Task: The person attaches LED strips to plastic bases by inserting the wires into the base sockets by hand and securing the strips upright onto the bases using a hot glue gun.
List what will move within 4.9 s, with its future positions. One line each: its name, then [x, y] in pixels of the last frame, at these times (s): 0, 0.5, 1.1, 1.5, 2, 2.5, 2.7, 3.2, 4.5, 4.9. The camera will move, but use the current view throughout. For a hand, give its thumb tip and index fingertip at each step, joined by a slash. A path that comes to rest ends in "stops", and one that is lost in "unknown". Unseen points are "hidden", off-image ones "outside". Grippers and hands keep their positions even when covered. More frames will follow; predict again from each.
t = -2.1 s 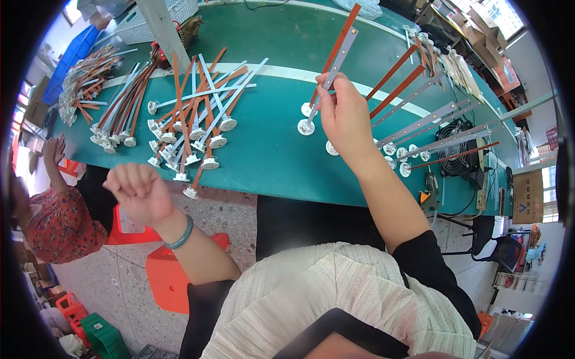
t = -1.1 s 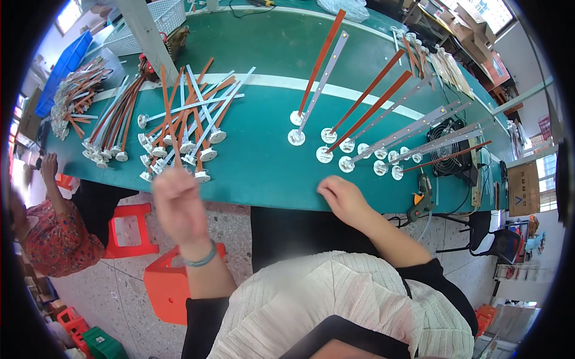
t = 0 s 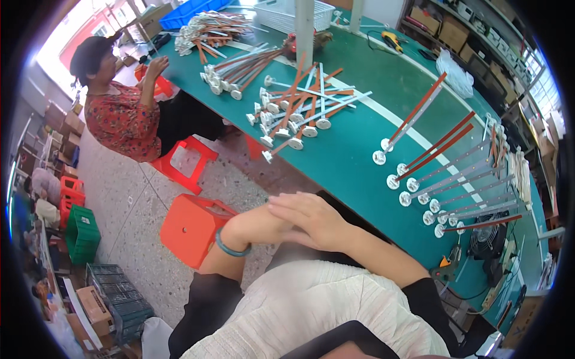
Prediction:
bunch of LED strips with white bases: hidden hidden hidden hidden hidden [215, 28] [217, 27] [209, 21] [205, 39] [201, 22]
left hand: [298, 236]/[315, 212] [221, 210]/[214, 200] [222, 218]/[216, 209] [227, 224]/[221, 217] [231, 228]/[225, 223] stops
right hand: [292, 235]/[278, 208] [282, 169]/[273, 155] [239, 39]/[236, 33] [220, 31]/[221, 26] [220, 27]/[225, 23] [219, 33]/[226, 27] [222, 30]/[227, 26] [208, 20]/[213, 20] [197, 32]/[203, 31] [194, 14]/[200, 11]

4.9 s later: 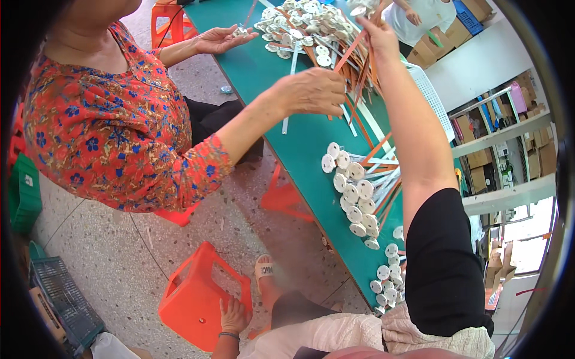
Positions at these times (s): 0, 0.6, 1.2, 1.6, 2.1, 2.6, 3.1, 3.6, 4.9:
bunch of LED strips with white bases: [370, 49] [454, 231] [450, 348] [439, 341] [430, 315] [418, 295] stops
LED strip with round white base: hidden hidden hidden hidden [434, 291] [442, 315] outside outside [439, 356]
left hand: [249, 312]/[241, 305] [240, 301]/[233, 293] [408, 330]/[417, 320] [426, 310]/[426, 305] [419, 300]/[413, 300] [415, 282]/[408, 271] [413, 270]/[416, 259] [428, 357]/[431, 349] outside/[417, 349]
right hand: [358, 17]/[365, 19] [527, 240]/[533, 217] [433, 336]/[433, 335] [431, 337]/[435, 336] [415, 316]/[414, 313] [412, 347]/[411, 346] outside outside [418, 358]/[422, 356]

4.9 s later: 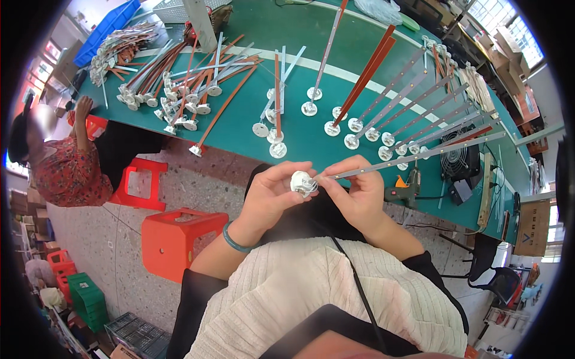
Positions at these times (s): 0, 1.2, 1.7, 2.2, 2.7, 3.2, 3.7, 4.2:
LED strip with round white base: [400, 161] [386, 154] [196, 67] hidden hidden hidden hidden hidden
LED strip with round white base: [278, 102] [278, 102] [278, 102] [273, 103] [271, 107] [297, 139] [389, 125] [368, 176]
left hand: [302, 197]/[307, 164] [288, 190]/[289, 169] [181, 113]/[178, 111] [266, 132]/[265, 115] [270, 120]/[275, 103] [267, 112]/[270, 101] [284, 165]/[310, 164] [279, 175]/[289, 153]
right hand: [321, 182]/[327, 173] [305, 180]/[304, 179] [276, 116]/[285, 115] [274, 118]/[287, 128] [292, 136]/[303, 138] [342, 191]/[331, 166] [314, 181]/[314, 175] [310, 166]/[297, 159]

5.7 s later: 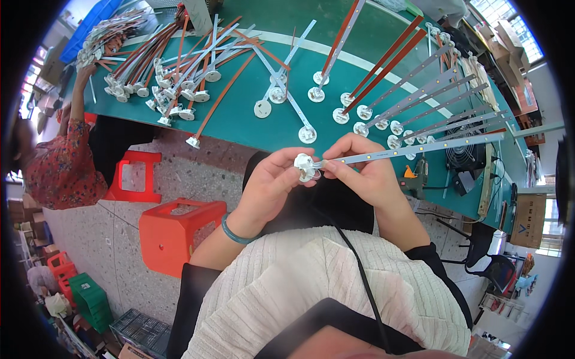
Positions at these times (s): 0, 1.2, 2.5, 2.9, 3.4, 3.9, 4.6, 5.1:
LED strip with round white base: [404, 151] [320, 103] [236, 54] stops
LED strip with round white base: [284, 90] [284, 90] [334, 92] [341, 168] [402, 161] [396, 169] stops
left hand: [298, 169]/[309, 150] [240, 162]/[246, 144] [277, 141]/[277, 121] [286, 170]/[305, 147] [302, 181]/[306, 146] [302, 185]/[301, 146] [306, 189]/[299, 152] [308, 189]/[300, 155]
right hand: [328, 163]/[329, 159] [281, 165]/[282, 156] [341, 176]/[346, 167] [328, 175]/[337, 168] [339, 167]/[340, 161] [331, 170]/[336, 162] [327, 165]/[328, 168] [325, 167]/[326, 169]

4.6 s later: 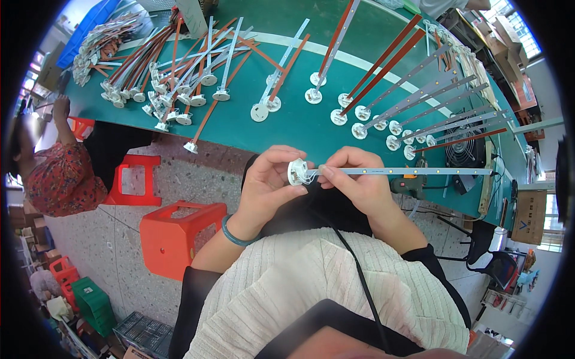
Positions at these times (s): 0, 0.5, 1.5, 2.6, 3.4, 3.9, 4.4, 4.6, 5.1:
LED strip with round white base: [395, 171] [396, 175] [187, 51] hidden hidden hidden hidden hidden hidden
LED strip with round white base: [290, 69] [290, 69] [290, 69] [395, 160] [386, 160] [385, 156] [379, 173] [384, 154] [373, 134]
left hand: [304, 194]/[296, 158] [306, 194]/[297, 160] [183, 129]/[166, 121] [280, 185]/[282, 153] [281, 179]/[282, 152] [280, 183]/[289, 153] [277, 178]/[290, 153] [286, 183]/[294, 158] [276, 176]/[282, 152]
right hand: [325, 170]/[325, 172] [323, 172]/[324, 174] [279, 126]/[286, 112] [298, 175]/[299, 169] [312, 168]/[316, 160] [308, 165]/[314, 154] [310, 169]/[315, 163] [307, 161]/[308, 155] [310, 158]/[314, 147]

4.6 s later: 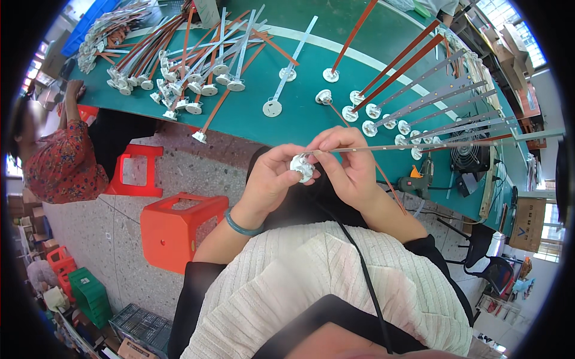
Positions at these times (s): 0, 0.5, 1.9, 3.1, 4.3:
LED strip with round white base: [368, 153] [368, 153] hidden [347, 148] [346, 140]
LED strip with round white base: [400, 146] [391, 127] [393, 151] hidden hidden
LED strip with round white base: [292, 63] [292, 63] [292, 63] [292, 63] [255, 99]
left hand: [298, 173]/[306, 149] [289, 166]/[294, 142] [301, 167]/[294, 146] [294, 107]/[286, 86] [243, 161]/[244, 145]
right hand: [321, 151]/[323, 145] [324, 149]/[328, 138] [317, 154]/[324, 149] [335, 138]/[336, 127] [236, 128]/[242, 139]

